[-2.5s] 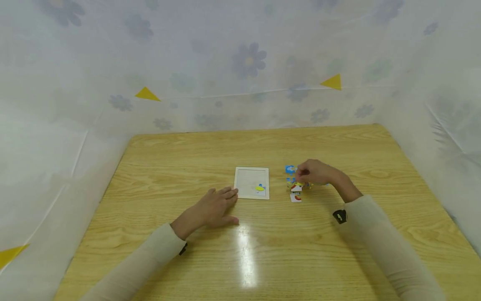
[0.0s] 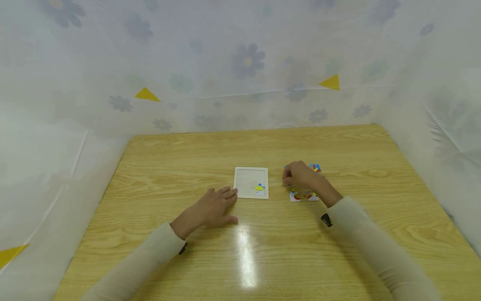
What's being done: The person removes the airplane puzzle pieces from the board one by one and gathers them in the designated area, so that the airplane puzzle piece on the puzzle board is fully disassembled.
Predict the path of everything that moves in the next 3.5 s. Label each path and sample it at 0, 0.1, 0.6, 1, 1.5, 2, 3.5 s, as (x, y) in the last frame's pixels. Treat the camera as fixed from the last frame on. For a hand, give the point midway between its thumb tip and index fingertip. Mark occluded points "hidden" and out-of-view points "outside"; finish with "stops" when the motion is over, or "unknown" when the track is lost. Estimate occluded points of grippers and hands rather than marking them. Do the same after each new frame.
jigsaw corner piece with yellow, blue and white print: (260, 190) (260, 190) (260, 189) (259, 189) (259, 189) (259, 189) (294, 187)

